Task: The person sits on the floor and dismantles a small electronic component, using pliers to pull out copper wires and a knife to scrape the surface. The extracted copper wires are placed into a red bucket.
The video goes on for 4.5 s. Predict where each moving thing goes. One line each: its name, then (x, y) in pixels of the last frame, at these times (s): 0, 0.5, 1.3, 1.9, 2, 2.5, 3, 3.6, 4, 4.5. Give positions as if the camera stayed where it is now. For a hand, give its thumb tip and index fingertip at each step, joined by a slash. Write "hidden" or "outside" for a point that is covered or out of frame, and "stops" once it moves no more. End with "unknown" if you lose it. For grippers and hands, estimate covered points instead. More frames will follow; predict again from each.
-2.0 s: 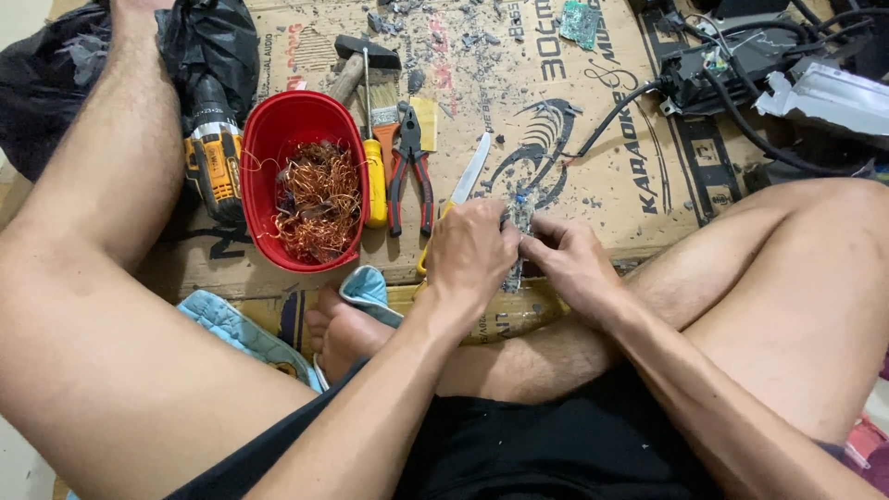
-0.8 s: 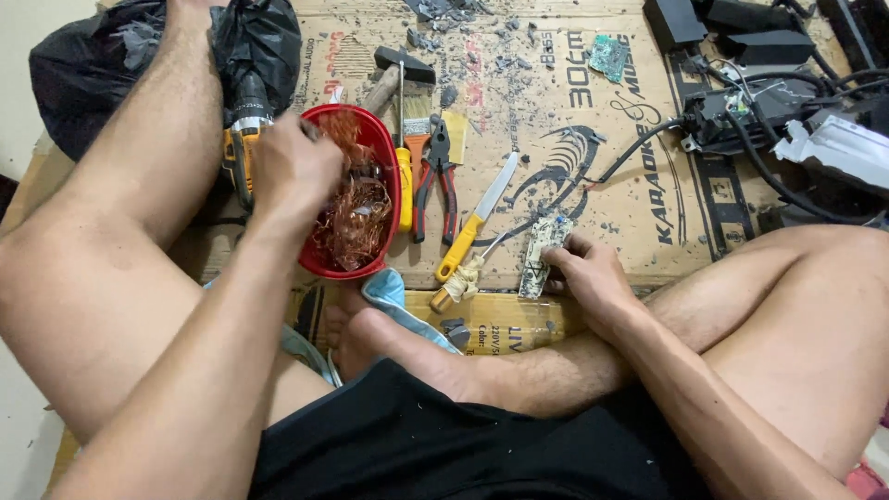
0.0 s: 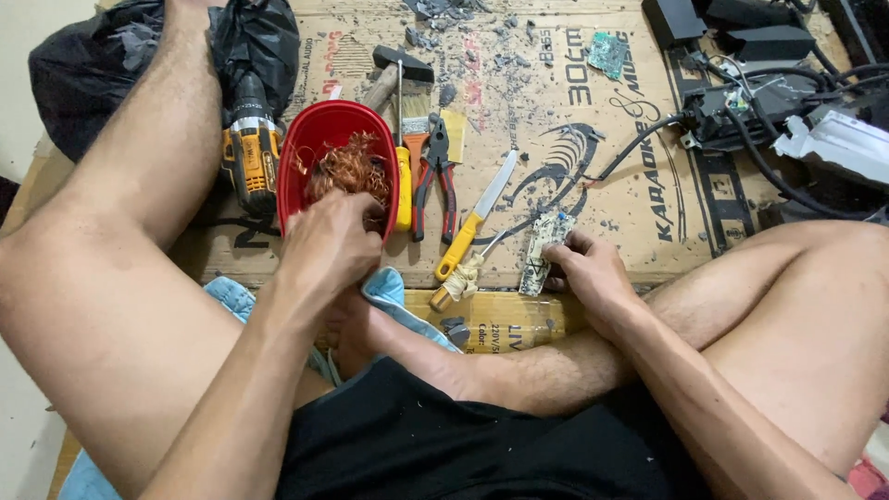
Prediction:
red plastic bucket: (338, 183) (344, 177) (346, 179) (346, 179) (346, 179) (346, 179) (337, 183) (345, 189) (341, 202) (334, 205)
tangled copper wire bundle: (347, 174) (351, 179) (337, 159) (325, 163) (324, 164) (311, 171) (356, 166) (350, 166) (348, 197) (310, 179)
bent gray metal strip: hidden hidden hidden hidden hidden hidden hidden (355, 222) (355, 232) (300, 115)
left hand: (366, 241)/(377, 222) (307, 179)/(333, 172) (283, 126)/(284, 126) (245, 118)/(270, 131) (237, 116)/(257, 133) (247, 134)/(276, 144) (379, 227)/(339, 199) (360, 185)/(348, 189) (339, 181)/(346, 196) (287, 142)/(275, 158)
right hand: (535, 245)/(545, 258) (537, 247)/(549, 259) (568, 229)/(596, 199) (336, 229)/(335, 221) (337, 227)/(340, 224) (358, 160)/(348, 167) (399, 161)/(395, 150) (381, 207)/(390, 216) (400, 204)/(402, 219) (391, 177)/(392, 190)

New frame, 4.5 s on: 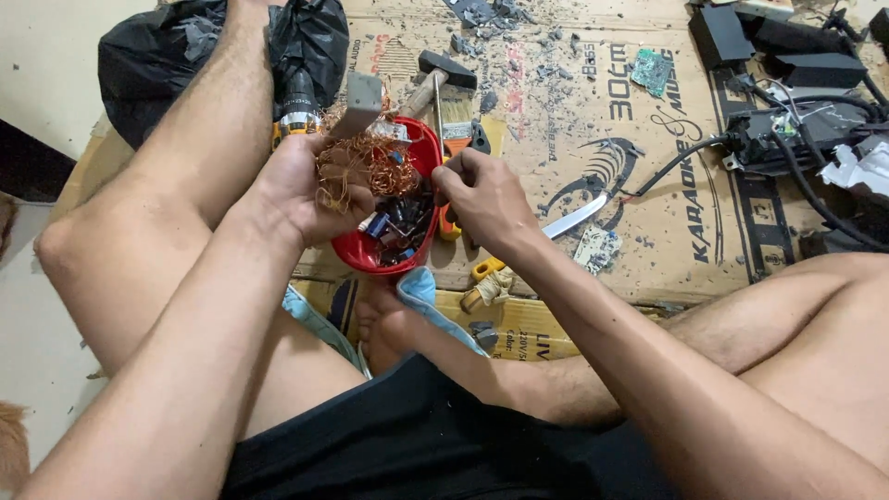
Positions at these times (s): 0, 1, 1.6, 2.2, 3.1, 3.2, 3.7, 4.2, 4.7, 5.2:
tangled copper wire bundle: (364, 169) (371, 157) (368, 163) (359, 157) (361, 163) (362, 163) (377, 172) (377, 190) stops
bent gray metal strip: (358, 106) (426, 144) (391, 132) (390, 137) (403, 157) (405, 157) (403, 192) (401, 237) stops
left hand: (343, 131)/(332, 147) (345, 139)/(363, 159) (335, 144)/(356, 160) (338, 147)/(356, 164) (344, 144)/(363, 167) (344, 136)/(364, 163) (386, 194)/(357, 206) (423, 178)/(426, 179) (406, 167)/(417, 197) (396, 145)/(416, 179)
right hand: (443, 172)/(440, 185) (419, 242)/(412, 243) (417, 241)/(409, 240) (398, 243)/(398, 239) (381, 175)/(370, 198) (391, 178)/(372, 193) (405, 176)/(407, 177) (433, 175)/(425, 183) (422, 176)/(423, 191) (433, 173)/(428, 187)

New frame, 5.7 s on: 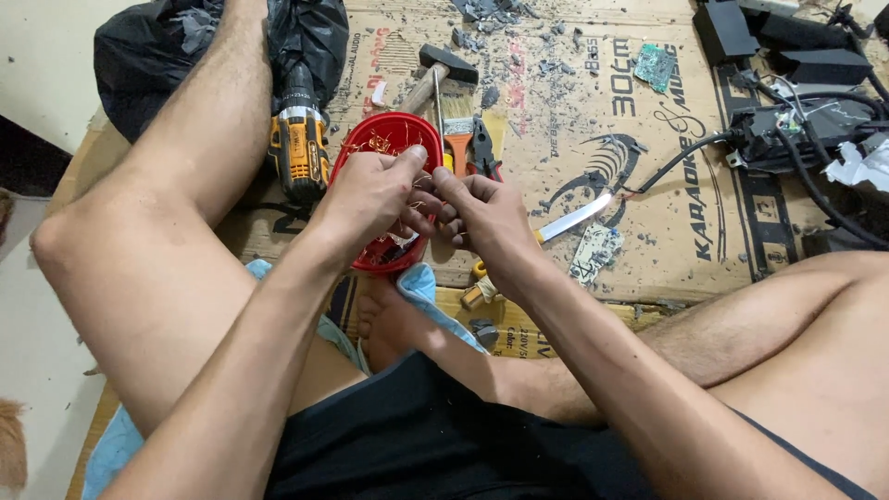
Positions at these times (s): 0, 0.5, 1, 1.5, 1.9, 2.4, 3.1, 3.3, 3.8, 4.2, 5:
tangled copper wire bundle: (385, 181) (385, 181) (385, 181) (385, 181) (403, 190) (391, 197) (391, 209) (392, 203) (393, 188) (370, 150) (329, 108)
bent gray metal strip: (406, 234) (406, 234) (406, 234) (406, 234) (406, 234) hidden hidden hidden (411, 195) (346, 111) (296, 61)
left hand: (416, 154)/(430, 191) (422, 166)/(441, 207) (411, 152)/(434, 193) (422, 162)/(426, 208) (407, 138)/(391, 139) (405, 221)/(399, 223) (406, 161)/(421, 182) (377, 149)/(367, 142) (401, 168)/(397, 170) (336, 114)/(344, 120) (284, 86)/(307, 98)
right hand: (436, 171)/(440, 200) (423, 179)/(428, 213) (424, 182)/(425, 214) (422, 208)/(427, 196) (439, 207)/(433, 199) (426, 189)/(427, 170) (403, 239)/(403, 228) (447, 223)/(444, 190) (467, 230)/(466, 206) (481, 230)/(478, 212) (483, 230)/(478, 216)

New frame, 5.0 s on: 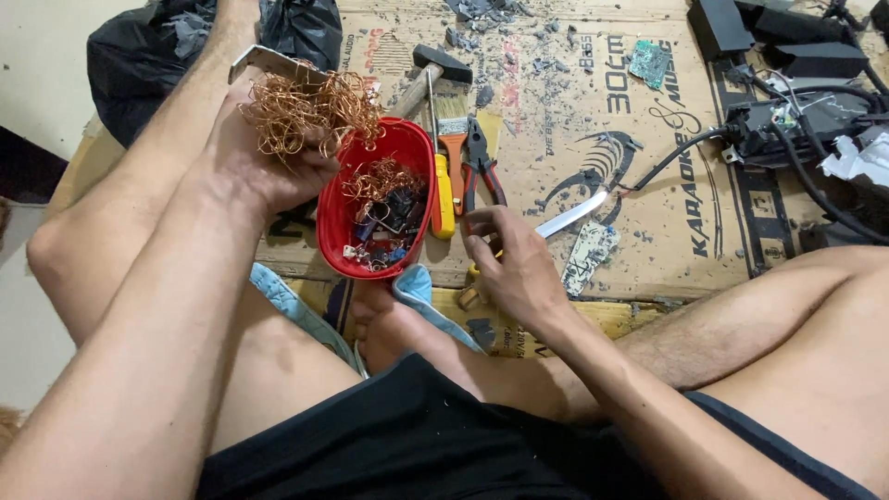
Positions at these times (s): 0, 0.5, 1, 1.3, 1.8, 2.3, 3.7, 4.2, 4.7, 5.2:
tangled copper wire bundle: (313, 111) (379, 148) (379, 164) (379, 164) (379, 164) (371, 164) (369, 160) (402, 183) (354, 223) (396, 252)
bent gray metal strip: (275, 64) (403, 113) (404, 126) (404, 126) (404, 126) (404, 126) (404, 126) (389, 161) (375, 194) hidden
small round copper coil: hidden hidden hidden hidden hidden hidden (491, 205) (665, 216) (632, 219) (632, 219)
left hand: (266, 89)/(290, 101) (334, 96)/(324, 122) (374, 213)/(369, 207) (352, 206)/(316, 183) (342, 230)/(342, 238) (389, 229)/(390, 231) (501, 186)/(480, 166) (387, 190)/(387, 150) (342, 240)/(353, 201) (380, 288)/(376, 284)
right hand: (473, 233)/(468, 218) (480, 249)/(481, 235) (482, 240)/(479, 226) (448, 169)/(442, 137) (468, 147)/(473, 152) (390, 165)/(389, 176) (490, 181)/(477, 187) (663, 218)/(667, 214) (459, 187)/(454, 169) (340, 218)/(369, 213)

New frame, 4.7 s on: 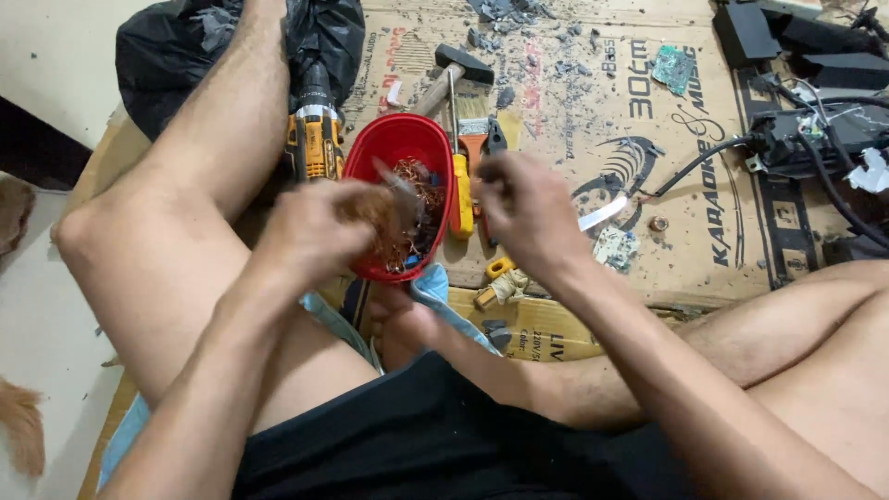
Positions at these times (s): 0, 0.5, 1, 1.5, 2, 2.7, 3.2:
red plastic bucket: (397, 196) (405, 199) (422, 199) (403, 196) stops
tangled copper wire bundle: (378, 219) (418, 249) (418, 220) (410, 247) (425, 221) (386, 164) (406, 185)
bent gray metal strip: (399, 192) hidden hidden hidden hidden (404, 127) hidden
left hand: (365, 236)/(377, 199) (401, 285)/(396, 281) (422, 283)/(423, 258) (414, 280)/(399, 272) (418, 258)/(437, 202) (366, 123)/(367, 120) (410, 183)/(386, 124)
right hand: (482, 188)/(477, 170) (362, 215)/(389, 211) (441, 244)/(428, 245) (358, 206)/(375, 212) (471, 181)/(457, 172) (448, 217)/(453, 185) (450, 220)/(453, 186)

